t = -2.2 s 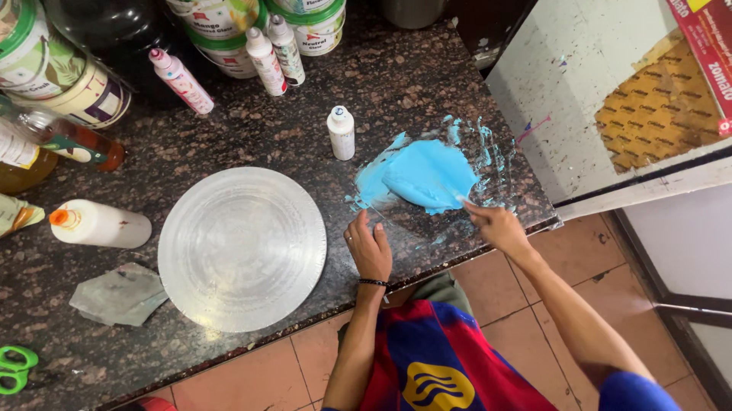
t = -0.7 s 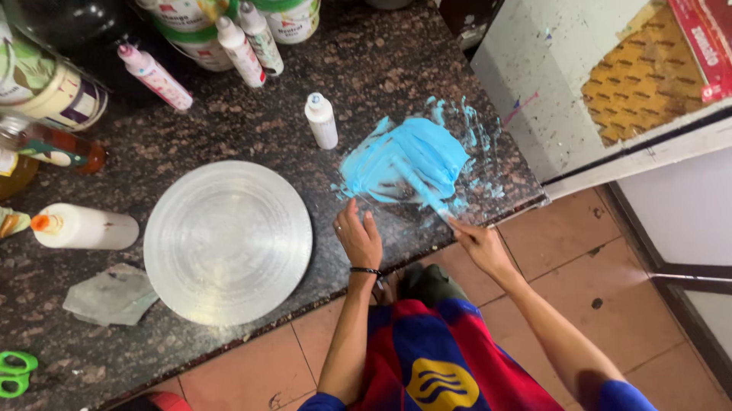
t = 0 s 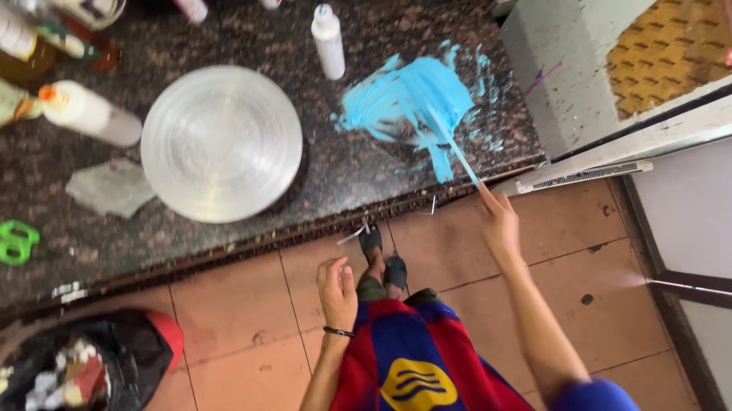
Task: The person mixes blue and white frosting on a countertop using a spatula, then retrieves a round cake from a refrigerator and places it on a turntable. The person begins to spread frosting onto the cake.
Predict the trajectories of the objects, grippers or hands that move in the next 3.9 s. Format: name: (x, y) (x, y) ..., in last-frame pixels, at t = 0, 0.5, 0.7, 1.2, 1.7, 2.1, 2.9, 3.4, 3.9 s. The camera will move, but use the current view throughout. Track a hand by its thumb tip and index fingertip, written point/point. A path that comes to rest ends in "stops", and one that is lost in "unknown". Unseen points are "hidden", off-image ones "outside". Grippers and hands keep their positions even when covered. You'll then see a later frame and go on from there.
long metal spatula: (456, 151) (483, 240) (432, 229) (141, 195) (127, 266) (226, 242) (394, 201) (512, 174) (475, 124)
grey wiping cloth: (110, 188) (110, 188) (110, 188) (154, 249) (45, 232) (156, 259) (98, 202) stops
left hand: (346, 270)/(344, 260) (214, 287)/(205, 278) (119, 224)/(76, 208) (128, 245)/(127, 233) (90, 233)/(79, 227) (120, 255)/(136, 245) (296, 228)/(303, 226) (447, 227)/(459, 227) (547, 221)/(556, 221)
right hand: (484, 210)/(484, 189) (485, 286)/(491, 271) (436, 285)/(448, 265) (177, 252)/(177, 212) (181, 295)/(176, 253) (176, 266)/(190, 275) (388, 246)/(390, 250) (499, 194)/(504, 184) (580, 154)/(587, 146)

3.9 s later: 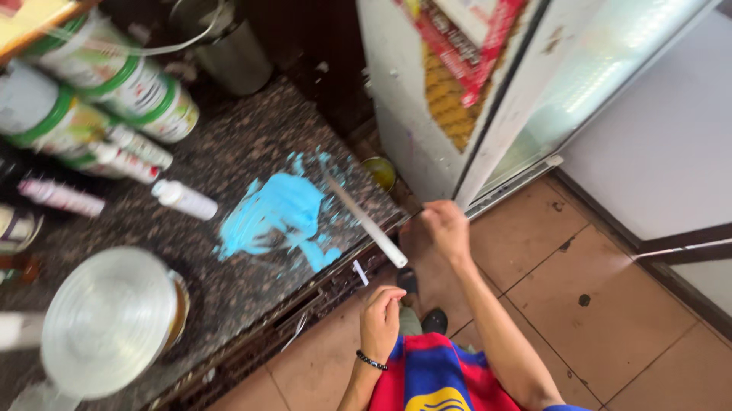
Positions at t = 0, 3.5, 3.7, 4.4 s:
long metal spatula: (366, 220) (366, 220) (367, 208) (215, 311)
round sponge cake: hidden outside outside (103, 380)
black square cake board: hidden outside outside (116, 383)
white-framed glass refrigerator door: (583, 91) (430, 239) (493, 188) (493, 188)
left hand: (393, 298)/(401, 295) outside outside outside
right hand: (429, 214)/(432, 205) (423, 192)/(434, 187) (382, 243)/(388, 243) (229, 347)/(236, 356)

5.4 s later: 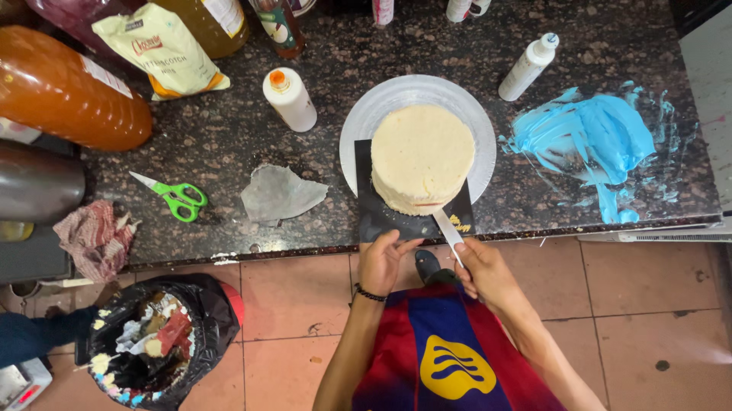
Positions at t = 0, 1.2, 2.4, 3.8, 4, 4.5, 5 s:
long metal spatula: (446, 227) (476, 222) (486, 163) (494, 221) (543, 211) (476, 186) (463, 176)
round sponge cake: (422, 156) (393, 128) (428, 156) stops
black square cake board: (412, 196) (284, 273) hidden hidden hidden hidden hidden
round silver cake turntable: (417, 148) (417, 148) (422, 164) (414, 165) (418, 165) (438, 169) (444, 172)
left hand: (395, 232)/(397, 224) (294, 275)/(301, 267) (395, 240)/(386, 225) (375, 229)/(368, 224) (396, 245)/(388, 230) (372, 239)/(367, 225) (373, 244)/(368, 229)
right hand: (459, 245)/(455, 259) (517, 274)/(518, 297) (498, 202)/(493, 216) (529, 251)/(532, 267) (581, 250)/(577, 270) (492, 251)/(492, 225) (482, 239)/(481, 213)

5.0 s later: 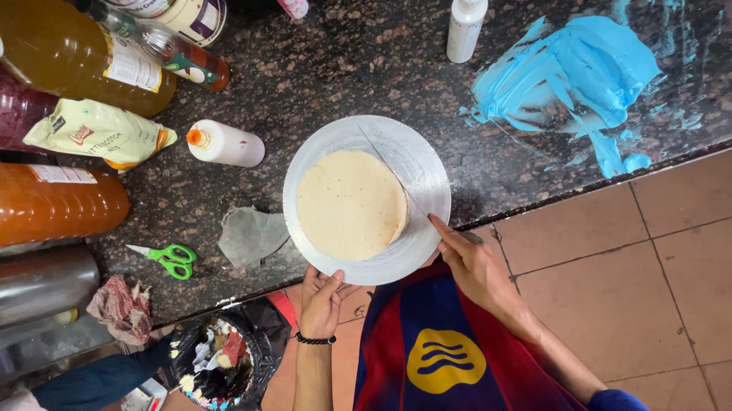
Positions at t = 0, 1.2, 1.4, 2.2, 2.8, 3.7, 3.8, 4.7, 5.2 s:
long metal spatula: (403, 185) (402, 155) (391, 181) (394, 203) (388, 198) (391, 191) (381, 187) (372, 186) (378, 191)
round silver cake turntable: (367, 200) (343, 207) (342, 208) (342, 210) (341, 210) (342, 212) stops
left hand: (339, 272)/(333, 253) (348, 283)/(339, 266) (358, 282)/(350, 270) (347, 284)/(345, 272) (337, 283)/(333, 271) (341, 286)/(335, 271) (340, 285)/(335, 270) (338, 288)/(338, 280) (340, 288)/(338, 277)
right hand: (443, 249)/(436, 217) (439, 208)/(433, 176) (432, 231)/(419, 198) (447, 254)/(431, 220) (445, 248)/(429, 215) (440, 230)/(424, 203) (437, 235)/(421, 207) (433, 232)/(415, 199) (432, 230)/(415, 202)

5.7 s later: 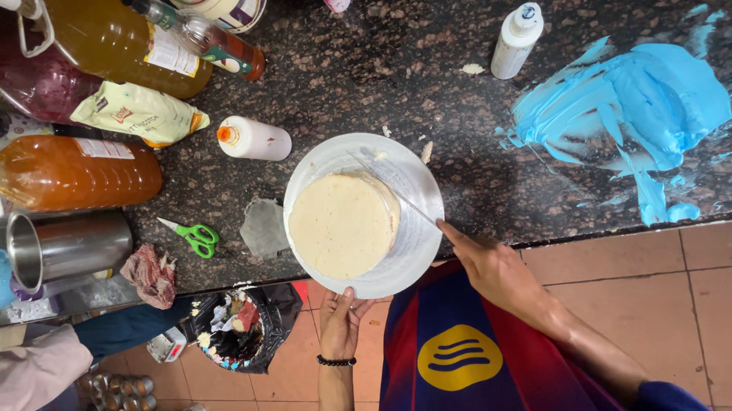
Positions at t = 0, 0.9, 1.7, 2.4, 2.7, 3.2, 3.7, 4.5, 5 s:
long metal spatula: (405, 198) (410, 207) (409, 189) (421, 183) (422, 192) (403, 199) (403, 199) (409, 214) (418, 220)
left hand: (349, 288)/(349, 275) (349, 287)/(350, 277) (320, 276)/(321, 265) (370, 283)/(380, 289) (359, 288)/(362, 272) (362, 290)/(365, 275) (362, 290)/(363, 274) stops
right hand: (460, 252)/(448, 219) (466, 264)/(454, 229) (462, 224)/(445, 196) (472, 240)/(461, 210) (472, 248)/(461, 216) (451, 253)/(440, 221) (457, 258)/(443, 225) (462, 270)/(449, 235) (475, 277)/(460, 241)

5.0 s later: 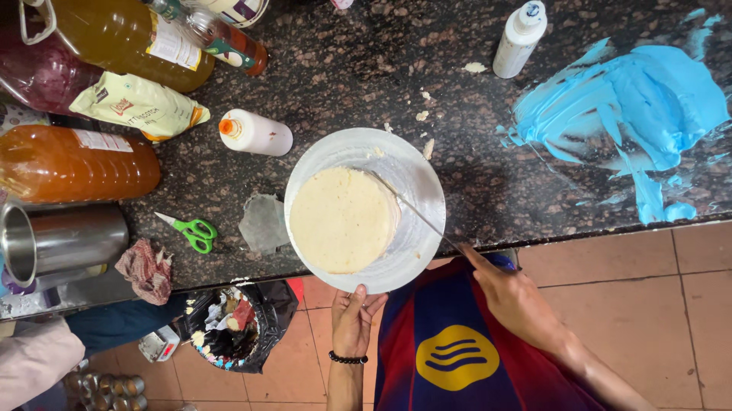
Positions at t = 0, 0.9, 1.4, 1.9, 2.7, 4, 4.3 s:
long metal spatula: (422, 217) (407, 202) (415, 204) (407, 203) (414, 207) (417, 186) (454, 149)
left hand: (360, 285)/(362, 275) (359, 287)/(362, 275) (351, 286)/(350, 269) (358, 284)/(361, 273) (368, 287)/(370, 274) (332, 269)/(337, 259) (329, 268)/(335, 254)
right hand: (478, 275)/(464, 239) (463, 260)/(449, 227) (466, 256)/(451, 222) (466, 260)/(448, 222) (473, 264)/(458, 231) (463, 233)/(451, 200) (494, 213)/(486, 179)

